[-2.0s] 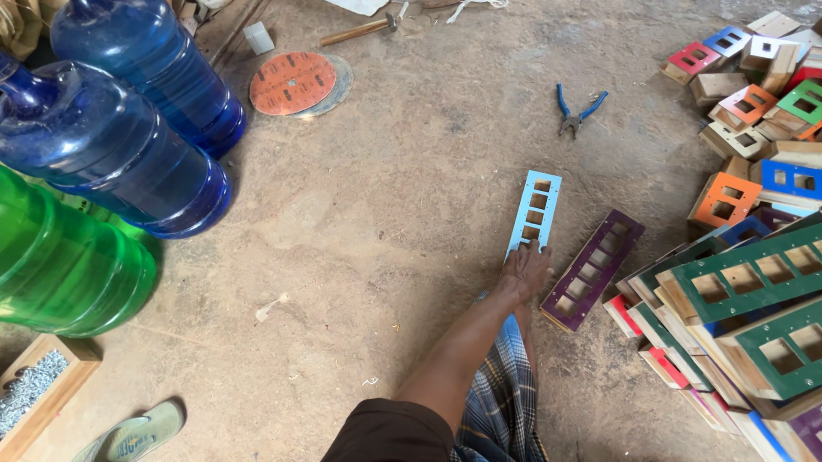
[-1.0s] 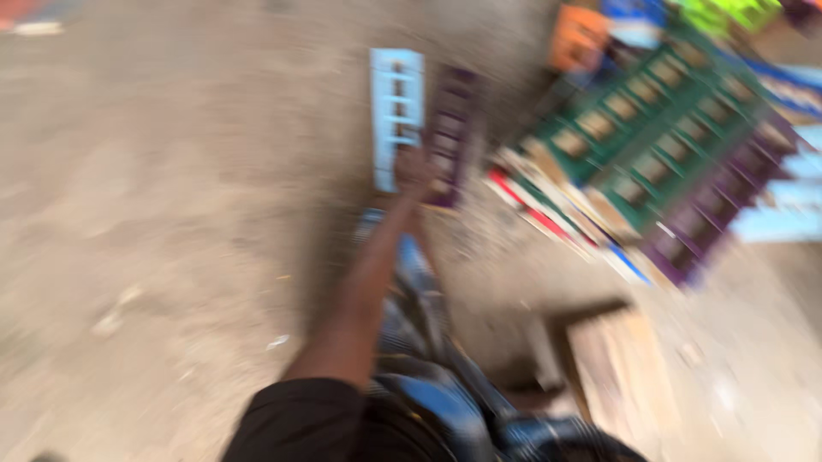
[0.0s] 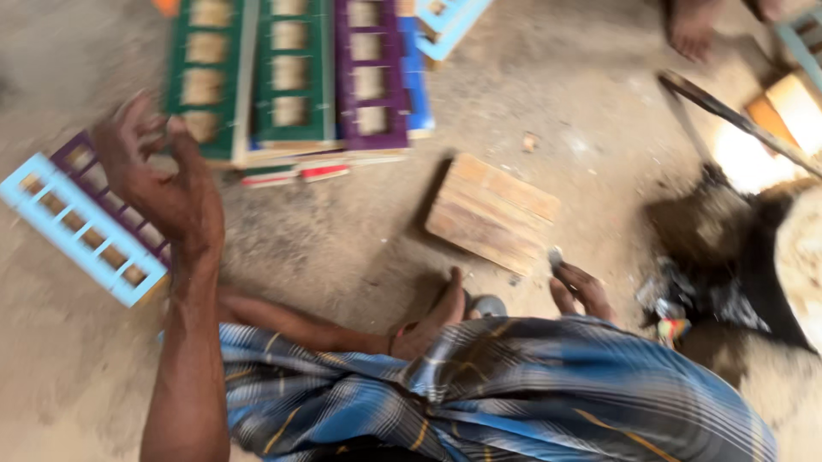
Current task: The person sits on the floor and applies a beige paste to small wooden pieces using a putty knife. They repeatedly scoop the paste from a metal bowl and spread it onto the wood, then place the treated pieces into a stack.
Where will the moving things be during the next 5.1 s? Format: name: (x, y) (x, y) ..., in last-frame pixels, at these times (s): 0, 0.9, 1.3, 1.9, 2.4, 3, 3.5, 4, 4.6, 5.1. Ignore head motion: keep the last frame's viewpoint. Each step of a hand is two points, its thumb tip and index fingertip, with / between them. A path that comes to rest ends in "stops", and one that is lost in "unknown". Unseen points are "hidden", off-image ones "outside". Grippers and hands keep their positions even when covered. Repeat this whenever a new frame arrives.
purple five-hole wooden switch box: (370, 67) (535, 94) (560, 145) (513, 196) (516, 194) (531, 198) (533, 198) (533, 193) (535, 190) (530, 199)
flat metal putty knife: (556, 261) (784, 332) outside (797, 243) outside (650, 185) (580, 141) (567, 166) (590, 154) (550, 251)
left hand: (182, 139)/(154, 113) (509, 70)/(526, 86) (548, 117)/(556, 131) (524, 200)/(509, 193) (523, 200)/(505, 187) (523, 217)/(521, 192) (524, 217)/(518, 193) (525, 214)/(519, 190) (515, 220)/(518, 197) (511, 225)/(513, 203)
right hand: (554, 287)/(560, 272) (798, 361)/(797, 353) outside outside/(782, 241) outside (677, 186)/(654, 181) (574, 159)/(571, 148) (558, 170)/(558, 181) (575, 174)/(576, 164) (542, 274)/(545, 251)

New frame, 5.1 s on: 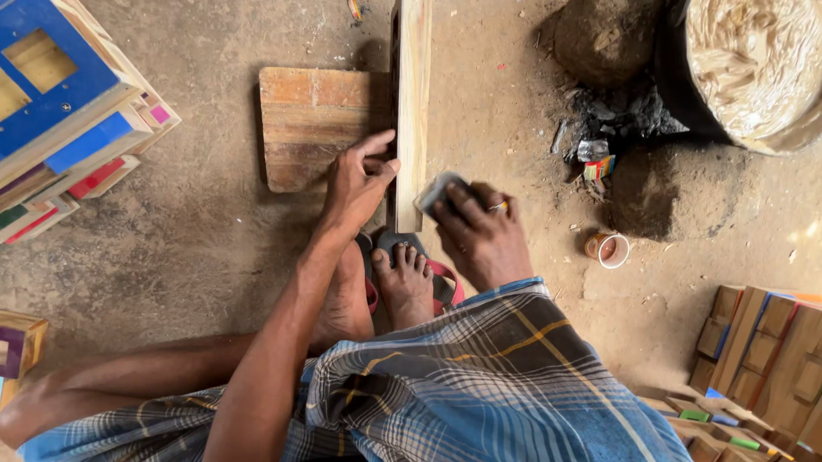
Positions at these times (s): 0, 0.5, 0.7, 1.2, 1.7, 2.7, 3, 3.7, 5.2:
purple five-hole wooden switch box: (411, 113) (414, 118) (416, 115) (395, 112) (385, 103) (398, 114) (393, 112) (393, 98) (390, 112)
flat metal putty knife: (442, 196) (444, 157) (437, 220) (640, 149) (717, 37) (414, 9) outside (405, 112) (437, 214)
left hand: (396, 163)/(390, 129) (397, 158)/(392, 122) (398, 158)/(393, 118) (403, 132)/(409, 129) (405, 127)/(370, 96) (386, 155)/(377, 120) (384, 152)/(376, 117) (386, 146)/(382, 132) (384, 143)/(373, 113)
right hand: (441, 228)/(436, 201) (447, 201)/(442, 172) (435, 262)/(428, 231) (621, 200)/(644, 173) (730, 43)/(716, 55) (416, 48)/(404, 32) (432, 12)/outside (417, 156)/(411, 138) (441, 257)/(425, 234)

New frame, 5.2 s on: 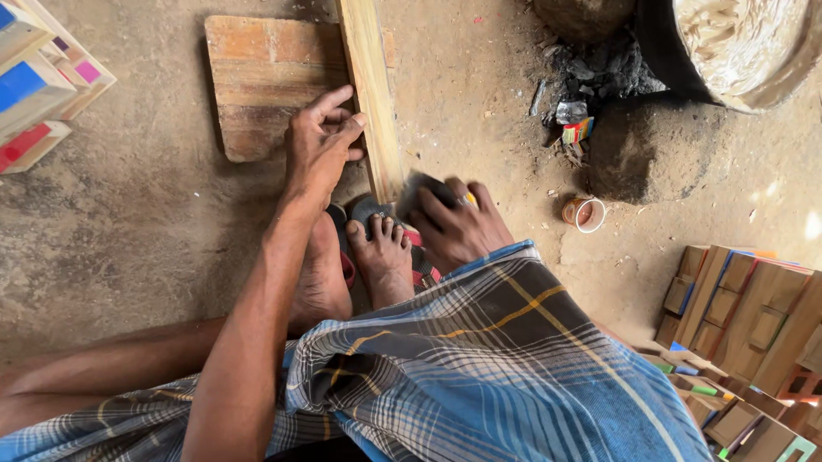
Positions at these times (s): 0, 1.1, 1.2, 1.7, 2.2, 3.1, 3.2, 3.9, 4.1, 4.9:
purple five-hole wooden switch box: (369, 87) (367, 64) (369, 73) (370, 78) (340, 81) (342, 75) (343, 74) (341, 76) (343, 68) (341, 77)
flat metal putty knife: (423, 195) (719, 27) (751, 37) (802, 17) (446, 20) (348, 9) (361, 50) (353, 48) (363, 87) (375, 164)
left hand: (364, 121)/(351, 89) (396, 143)/(372, 95) (394, 143)/(369, 94) (379, 121)/(361, 82) (339, 131)/(323, 106) (344, 131)/(326, 102) (343, 129)/(325, 99) (342, 161)/(334, 134) (345, 157)/(336, 130) (345, 154)/(336, 123)
right hand: (428, 239)/(411, 216) (739, 22)/(711, 48) (741, 29)/(718, 49) (817, 29)/(799, 25) (482, 9)/(446, 10) (350, 27)/(352, 29) (359, 77)/(358, 76) (369, 83)/(361, 56) (367, 119)/(359, 105) (390, 206)/(374, 179)

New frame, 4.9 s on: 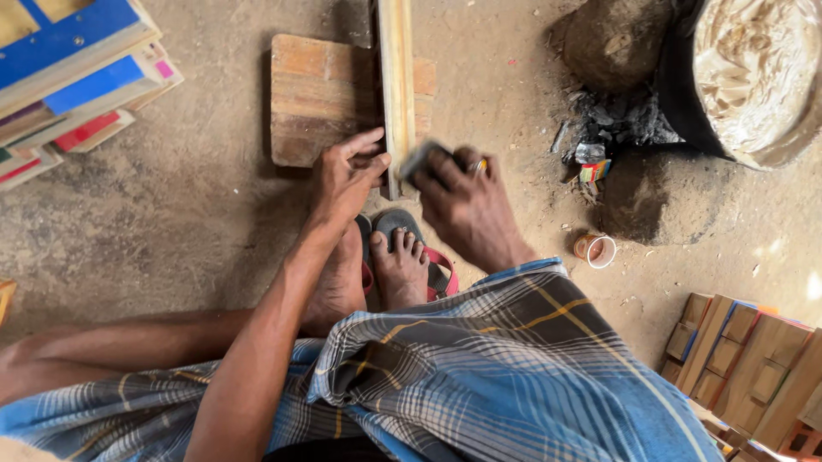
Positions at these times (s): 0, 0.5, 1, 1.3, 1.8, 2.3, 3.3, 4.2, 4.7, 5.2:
purple five-hole wooden switch box: (396, 85) (394, 75) (426, 102) (414, 103) (411, 101) (417, 104) (418, 106) (468, 92) (434, 93) (455, 104)
flat metal putty knife: (421, 163) (494, 188) (539, 128) (458, 37) outside (447, 171) (457, 209) (572, 213) (520, 122) (522, 68)
left hand: (388, 155)/(383, 126) (385, 96)/(405, 83) (445, 107)/(408, 63) (410, 117)/(401, 99) (405, 124)/(397, 102) (408, 126)/(402, 105) (412, 116)/(404, 91) (463, 105)/(463, 45) (430, 100)/(449, 70) (415, 106)/(470, 69)
right hand: (428, 204)/(419, 176) (488, 220)/(498, 191) (543, 150)/(542, 131) (463, 78)/(462, 52) (452, 12)/outside (452, 202)/(445, 176) (450, 237)/(444, 216) (547, 199)/(558, 184) (524, 191)/(521, 139) (516, 148)/(512, 87)

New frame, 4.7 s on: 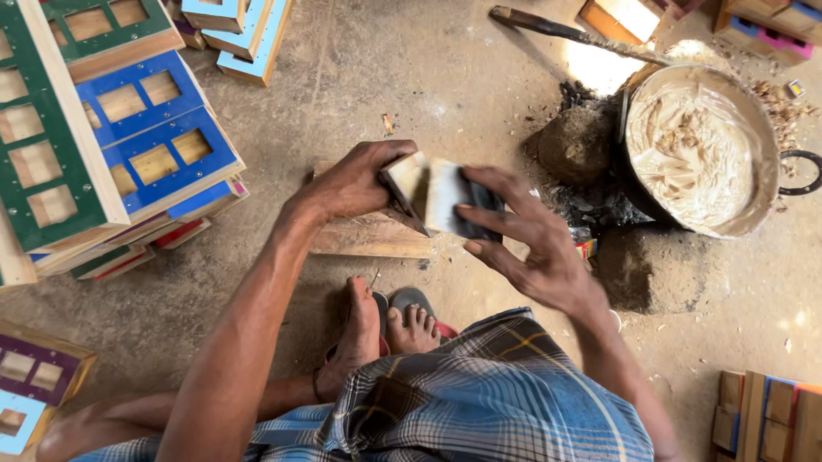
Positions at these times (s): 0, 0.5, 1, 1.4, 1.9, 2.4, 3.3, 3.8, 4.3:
purple five-hole wooden switch box: (408, 190) (424, 196) (399, 183) (391, 210) (396, 195) (392, 179) (380, 209) (396, 199) (397, 192)
flat metal putty knife: (457, 201) (446, 168) (495, 227) (428, 205) (417, 169) (546, 278) (505, 239) (461, 216) (430, 156)
left hand: (406, 195)/(417, 174) (393, 200)/(431, 172) (389, 219)/(375, 172) (409, 246)/(371, 175) (414, 232)/(368, 158) (409, 196)/(364, 152) (414, 259)/(422, 255) (395, 199)/(397, 160) (391, 179)/(404, 154)
right hand: (469, 249)/(460, 213) (454, 218)/(441, 180) (490, 271)/(493, 236) (439, 256)/(430, 221) (428, 223)/(419, 188) (543, 304)/(551, 278) (525, 266)/(521, 245) (473, 269)/(465, 235) (437, 208)/(426, 172)

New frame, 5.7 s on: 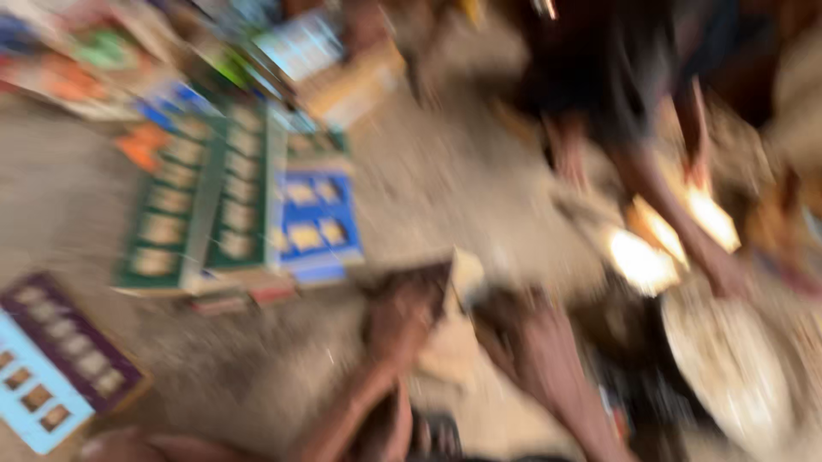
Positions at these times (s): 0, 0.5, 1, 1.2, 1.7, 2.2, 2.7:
purple five-hole wooden switch box: (437, 289) (414, 288) (204, 409) (43, 352) outside hidden hidden
flat metal putty knife: hidden (558, 331) (546, 317) (534, 319) (511, 341) (543, 347) (762, 396)
left hand: (441, 310)/(438, 278) (432, 318)/(418, 278) outside/(190, 447) (65, 407)/(80, 355) (215, 389)/(221, 365) (408, 412)/(414, 401) (388, 403)/(404, 388)
right hand: (476, 332)/(475, 306) (560, 353)/(567, 341) (542, 331)/(551, 328) (538, 336)/(545, 332) (516, 361)/(519, 348) (548, 362)/(544, 350) (740, 394)/(753, 393)

